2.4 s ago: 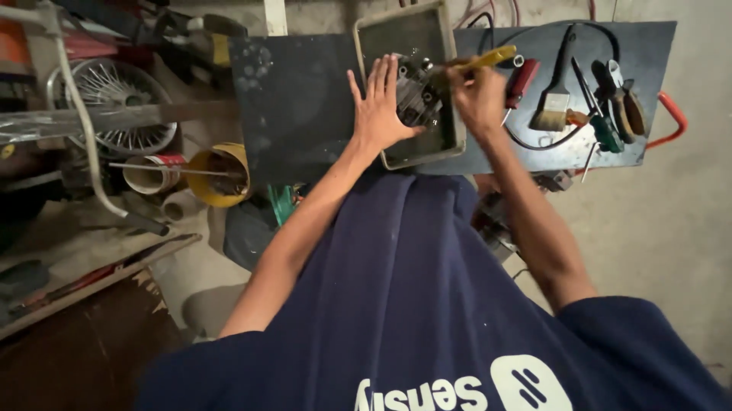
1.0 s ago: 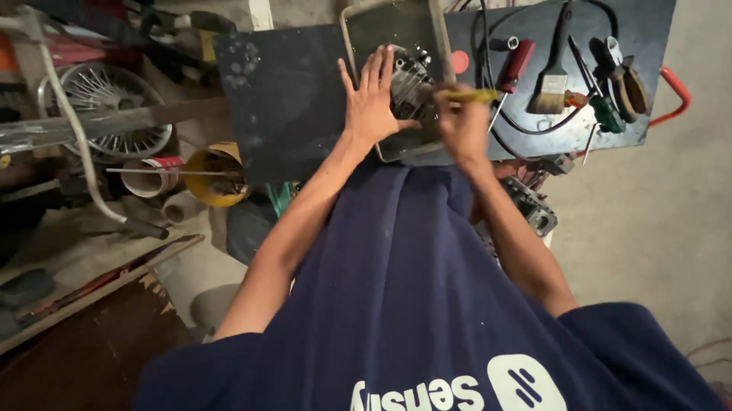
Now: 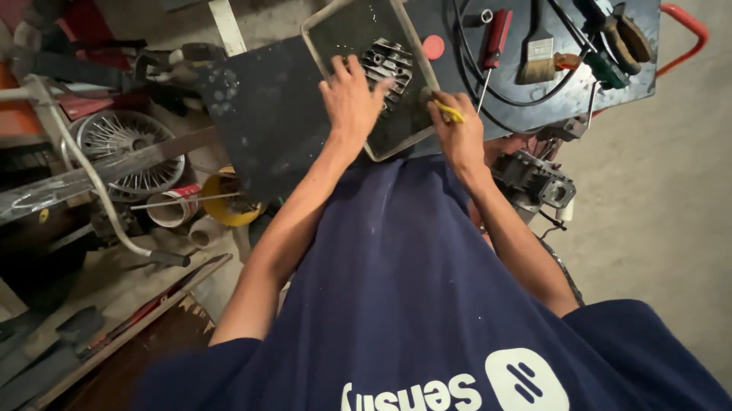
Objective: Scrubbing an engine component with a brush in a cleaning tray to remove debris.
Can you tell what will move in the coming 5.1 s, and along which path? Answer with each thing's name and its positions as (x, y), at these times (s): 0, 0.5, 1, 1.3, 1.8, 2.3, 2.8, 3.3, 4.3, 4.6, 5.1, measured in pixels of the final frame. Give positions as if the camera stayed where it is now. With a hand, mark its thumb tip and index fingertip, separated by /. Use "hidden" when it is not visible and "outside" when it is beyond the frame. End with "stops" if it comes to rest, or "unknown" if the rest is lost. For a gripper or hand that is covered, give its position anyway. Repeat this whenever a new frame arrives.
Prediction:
yellow-handled brush: (443, 107) (407, 114) (418, 106) (440, 89) (397, 85) (390, 71) (428, 62) (415, 73) (422, 70) (441, 78) (463, 106)
left hand: (392, 80)/(351, 56) (357, 105)/(371, 59) (360, 108)/(365, 50) (361, 108)/(360, 49) (389, 114)/(349, 75) (388, 115)/(349, 76) (391, 118)/(346, 68) (387, 123)/(367, 66) stops
right hand: (430, 105)/(432, 93) (397, 114)/(394, 101) (403, 103)/(399, 93) (425, 89)/(424, 80) (392, 90)/(382, 81) (394, 85)/(375, 84) (413, 66)/(408, 65) (414, 78)/(402, 72) (412, 70)/(404, 70) (422, 79)/(420, 77) (442, 108)/(443, 102)

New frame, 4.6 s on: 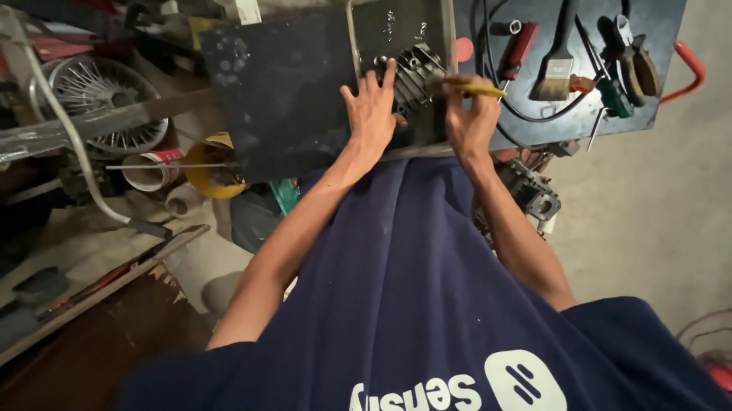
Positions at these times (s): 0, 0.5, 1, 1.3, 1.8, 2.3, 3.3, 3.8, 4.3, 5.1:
yellow-handled brush: (467, 88) (483, 119) (461, 129) (475, 97) (464, 116) (437, 108) (471, 83) (458, 84) (468, 68) (479, 121)
finned metal cylinder head: (411, 79) (409, 81) (407, 57) (404, 52) (409, 56) (406, 53) (403, 54) (404, 51) (402, 52) (411, 58)
left hand: (398, 118)/(390, 61) (399, 122)/(389, 63) (422, 95)/(382, 52) (406, 57)/(379, 38) (397, 68)/(399, 28) (392, 72)/(401, 39) (392, 72)/(400, 36) (404, 94)/(403, 38) (401, 96)/(403, 41) (414, 112)/(428, 18)
right hand: (447, 87)/(446, 84) (463, 118)/(464, 112) (450, 121)/(454, 115) (463, 91)/(466, 85) (449, 114)/(447, 107) (429, 105)/(426, 98) (447, 87)/(448, 83) (443, 73)/(445, 68) (449, 68)/(449, 64) (464, 117)/(464, 112)

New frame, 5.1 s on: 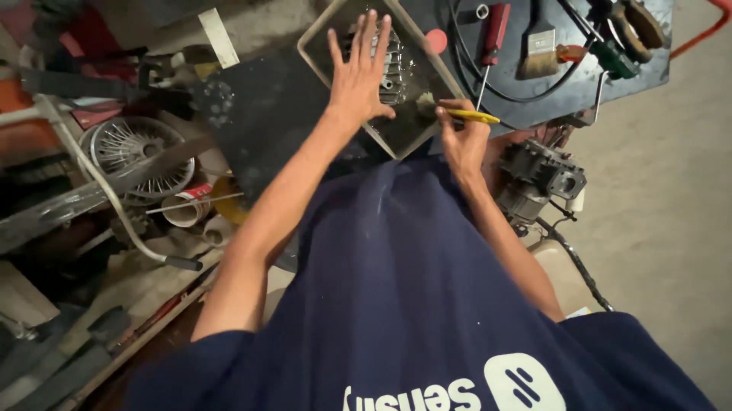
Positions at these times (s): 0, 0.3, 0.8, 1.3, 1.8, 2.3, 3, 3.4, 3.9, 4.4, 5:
yellow-handled brush: (457, 112) (460, 114) (459, 89) (446, 90) (387, 64) (361, 65) (398, 38) (437, 93) (435, 90) (378, 104) (361, 69)
finned metal cylinder head: (379, 63) (381, 56) (370, 69) (375, 82) (368, 82) (379, 83) (379, 86) (375, 85) (372, 85) (371, 90) (382, 89)
left hand: (395, 114)/(385, 21) (395, 102)/(391, 19) (376, 115)/(352, 58) (390, 132)/(347, 91) (401, 123)/(335, 63) (401, 122)/(342, 61) (402, 123)/(342, 63) (400, 122)/(336, 65) (398, 123)/(333, 65) (376, 110)/(337, 66) (402, 124)/(341, 65)
right hand: (440, 111)/(441, 106) (445, 111)/(445, 106) (440, 89)/(440, 85) (433, 92)/(435, 84) (369, 69)/(371, 65) (375, 82)/(376, 76) (380, 58)/(379, 53) (428, 87)/(422, 82) (419, 92)/(417, 87) (371, 101)/(361, 97) (377, 79)/(369, 79)

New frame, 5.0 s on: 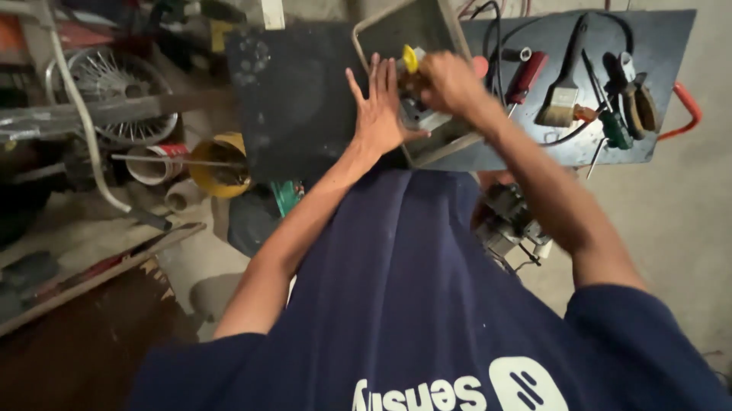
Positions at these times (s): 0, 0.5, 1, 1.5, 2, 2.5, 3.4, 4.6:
yellow-handled brush: (411, 66) (411, 119) (413, 95) (470, 92) (444, 109) (442, 85) (431, 110) (437, 104)
left hand: (429, 130)/(390, 57) (417, 116)/(391, 59) (423, 115)/(391, 57) (437, 126)/(388, 56) (436, 121)/(387, 58) (434, 126)/(386, 59) (433, 115)/(388, 62) (437, 125)/(391, 61)
right hand: (423, 80)/(415, 78) (407, 100)/(401, 94) (410, 100)/(403, 84) (451, 85)/(458, 72) (429, 99)/(433, 97) (434, 89)/(427, 82) (426, 110)/(422, 103) (429, 105)/(420, 100)

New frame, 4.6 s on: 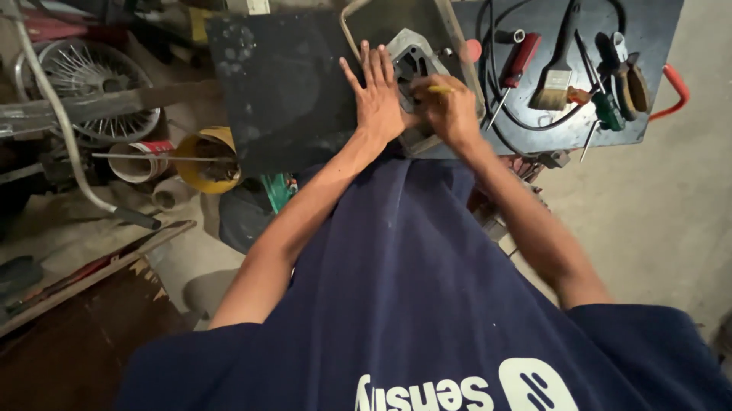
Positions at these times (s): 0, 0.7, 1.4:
yellow-handled brush: (432, 90) (445, 78) (469, 89)
right hand: (425, 92)/(415, 86) (432, 82)/(429, 77) (459, 86)/(454, 76)

